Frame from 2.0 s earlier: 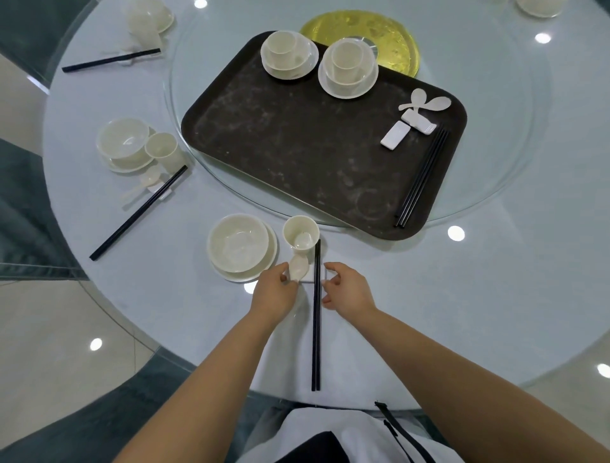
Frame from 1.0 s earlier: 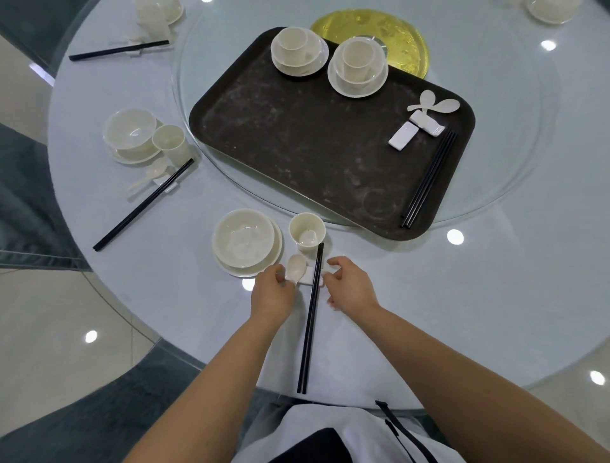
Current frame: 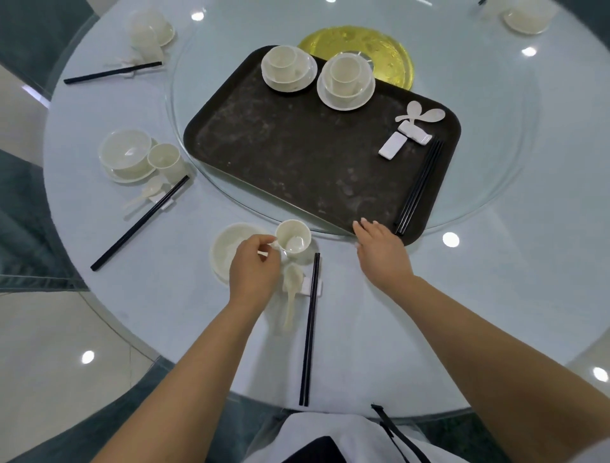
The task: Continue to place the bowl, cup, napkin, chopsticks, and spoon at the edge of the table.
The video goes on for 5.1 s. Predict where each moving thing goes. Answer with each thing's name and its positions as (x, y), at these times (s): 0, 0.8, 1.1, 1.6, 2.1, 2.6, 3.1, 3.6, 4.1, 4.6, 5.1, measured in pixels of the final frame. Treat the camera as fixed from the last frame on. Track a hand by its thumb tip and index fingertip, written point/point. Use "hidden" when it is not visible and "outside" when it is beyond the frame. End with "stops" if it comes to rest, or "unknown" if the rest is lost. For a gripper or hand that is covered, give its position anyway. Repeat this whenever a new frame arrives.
dark brown tray: (322, 146) (343, 148) (358, 147) (376, 145) (389, 143) (402, 142) (394, 144) stops
left hand: (272, 246)/(274, 238) (298, 248)/(300, 238) (285, 251)/(278, 232) (290, 254)/(278, 242) (275, 258)/(263, 240) (263, 284)/(261, 267) (279, 352)/(281, 335) outside/(399, 459) outside outside outside
right hand: (360, 240)/(356, 218) (407, 241)/(404, 217) (348, 256)/(335, 234) (316, 268)/(298, 243) (382, 230)/(373, 205) (391, 241)/(396, 211) (397, 310)/(408, 278) (468, 453)/(460, 412) outside outside outside

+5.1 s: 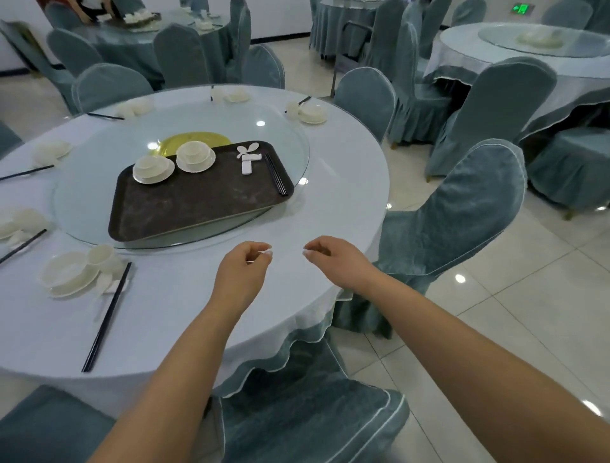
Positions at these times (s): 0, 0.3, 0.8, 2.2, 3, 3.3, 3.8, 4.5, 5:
dark brown tray: (200, 191) (200, 191) (200, 191) (200, 191) (226, 180) (234, 175) (250, 170) (256, 157) (256, 153)
white bowl with saucer: (152, 171) (152, 171) (152, 171) (152, 171) (152, 171) (152, 171) (152, 171) (152, 171) (193, 182)
white cup: (150, 165) (150, 165) (150, 165) (150, 165) (150, 165) (150, 165) (150, 165) (150, 165) (197, 175)
left hand: (265, 247)/(267, 242) (291, 230)/(294, 228) (363, 204)/(363, 201) (243, 202)/(235, 205) (281, 200)/(265, 194) (273, 188)/(265, 185) (234, 202)/(215, 202) (256, 194)/(233, 198) (258, 194)/(241, 202)
right hand: (304, 248)/(303, 248) (321, 223)/(317, 229) (397, 190)/(390, 197) (292, 202)/(280, 193) (303, 166)/(301, 170) (302, 159)/(299, 162) (275, 169)/(272, 172) (222, 159)/(224, 161) (208, 166)/(210, 170)

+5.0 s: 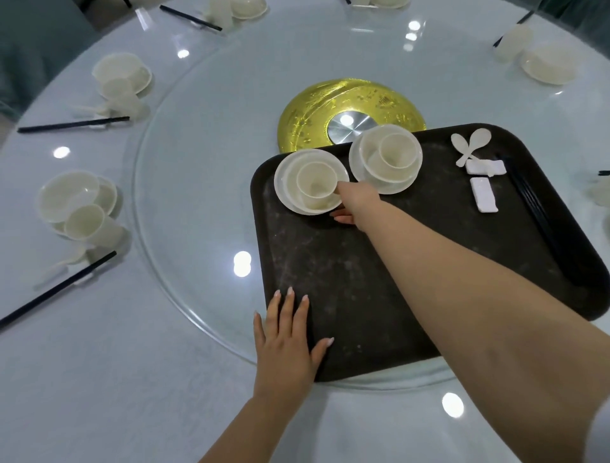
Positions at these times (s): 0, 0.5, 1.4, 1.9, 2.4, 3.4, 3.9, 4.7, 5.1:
white bowl with saucer: (312, 182) (340, 259) (366, 347) (354, 330) (351, 316) outside outside (191, 423) (201, 407)
white cup: (316, 182) (347, 250) (366, 338) (306, 280) (291, 269) (281, 270) (281, 270) (281, 270) (283, 265)
left hand: (329, 333)/(304, 304) (328, 334)/(302, 295) (372, 324)/(331, 267) (323, 263)/(280, 235) (303, 275)/(261, 235) (204, 430)/(224, 415) (183, 459)/(175, 432) (163, 419)/(152, 415) (163, 419)/(151, 399)
right hand: (333, 191)/(336, 193) (354, 265)/(354, 266) (384, 325)/(378, 311) (385, 312)/(381, 306) (370, 308)/(383, 297) (285, 433)/(298, 436) (245, 452)/(243, 426) (255, 379)/(270, 355) (269, 281)/(320, 239)

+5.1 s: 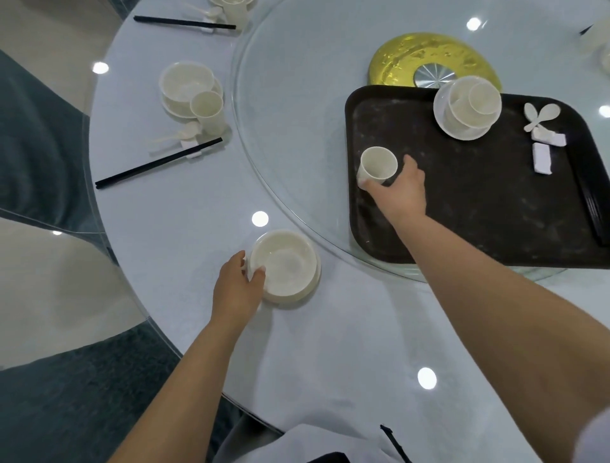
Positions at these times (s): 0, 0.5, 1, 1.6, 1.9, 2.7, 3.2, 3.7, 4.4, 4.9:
dark brown tray: (478, 178) (478, 178) (478, 178) (478, 178) (478, 178) (478, 177) (475, 179) (455, 181) (417, 165) (409, 165)
glass turntable with gold center: (435, 77) (435, 77) (435, 77) (435, 77) (435, 77) (440, 80) (441, 79) (447, 77) (441, 75) (438, 77)
white cup: (376, 167) (369, 205) (346, 271) (351, 273) stops
white chopstick rest: (541, 158) (541, 158) (541, 158) (541, 158) (541, 158) (541, 158) (541, 158) (541, 158) (541, 158) (493, 180)
left hand: (260, 265)/(246, 254) (262, 266)/(254, 251) (262, 273)/(261, 266) (282, 269)/(271, 248) (346, 258)/(341, 241) (438, 244)/(422, 223) (413, 233)/(402, 214) (414, 239)/(392, 217) (389, 229)/(367, 194) (383, 226)/(364, 193)
right hand: (362, 178)/(406, 156) (348, 217)/(380, 186) (336, 287)/(353, 244) (356, 283)/(383, 242) (435, 273)/(452, 249) (491, 280)/(498, 256) (477, 274)/(478, 267) (464, 284)/(453, 256) (470, 235)/(464, 236) (482, 183)/(485, 197)

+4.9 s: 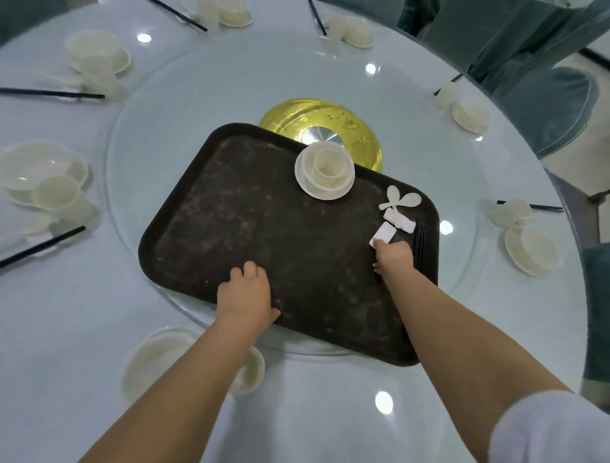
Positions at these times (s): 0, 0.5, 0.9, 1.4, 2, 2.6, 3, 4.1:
dark brown tray: (295, 241) (311, 246) stops
white chopstick rest: (383, 235) (369, 254) (312, 388) (250, 441) (245, 420) stops
white spoon: (394, 197) (394, 197) (394, 197) (394, 197) (394, 197) (394, 197) (394, 197) (376, 218)
left hand: (281, 305)/(259, 270) (283, 304)/(259, 273) (278, 379)/(281, 355) outside/(246, 448) (223, 451)/(243, 436) (301, 332)/(311, 328) (346, 291)/(325, 286) (329, 299)/(313, 284)
right hand: (374, 239)/(380, 250) (377, 260)/(383, 261) (328, 382)/(328, 385) (272, 419)/(275, 415) (266, 404)/(272, 406) (378, 312)/(373, 316) (417, 261)/(412, 265) (374, 237)/(370, 244)

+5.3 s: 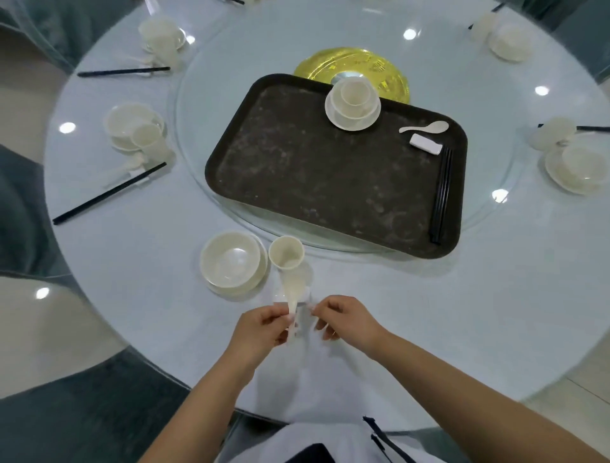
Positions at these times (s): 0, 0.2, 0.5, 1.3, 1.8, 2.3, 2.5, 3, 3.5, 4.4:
white spoon: (294, 298) (277, 310) (278, 304) (277, 304) (276, 295) stops
pair of black chopsticks: (439, 195) (439, 195) (439, 195) (439, 195) (439, 195) (439, 195) (438, 197) (437, 196) (389, 201) (308, 325)
left hand: (291, 316)/(297, 313) (275, 325)/(278, 325) (275, 317)/(279, 315) (272, 317)/(280, 327) (267, 254)/(276, 260) (352, 227)/(358, 233) (359, 234)/(364, 240) (357, 239)/(363, 241) (352, 251)/(355, 247) (310, 336)/(315, 339)
right hand: (310, 305)/(314, 320) (313, 310)/(314, 314) (307, 303)/(307, 277) (300, 304)/(296, 287) (341, 256)/(343, 261) (436, 225)/(441, 228) (436, 218)/(444, 226) (433, 221)/(436, 236) (385, 239)/(396, 247) (308, 312)/(309, 316)

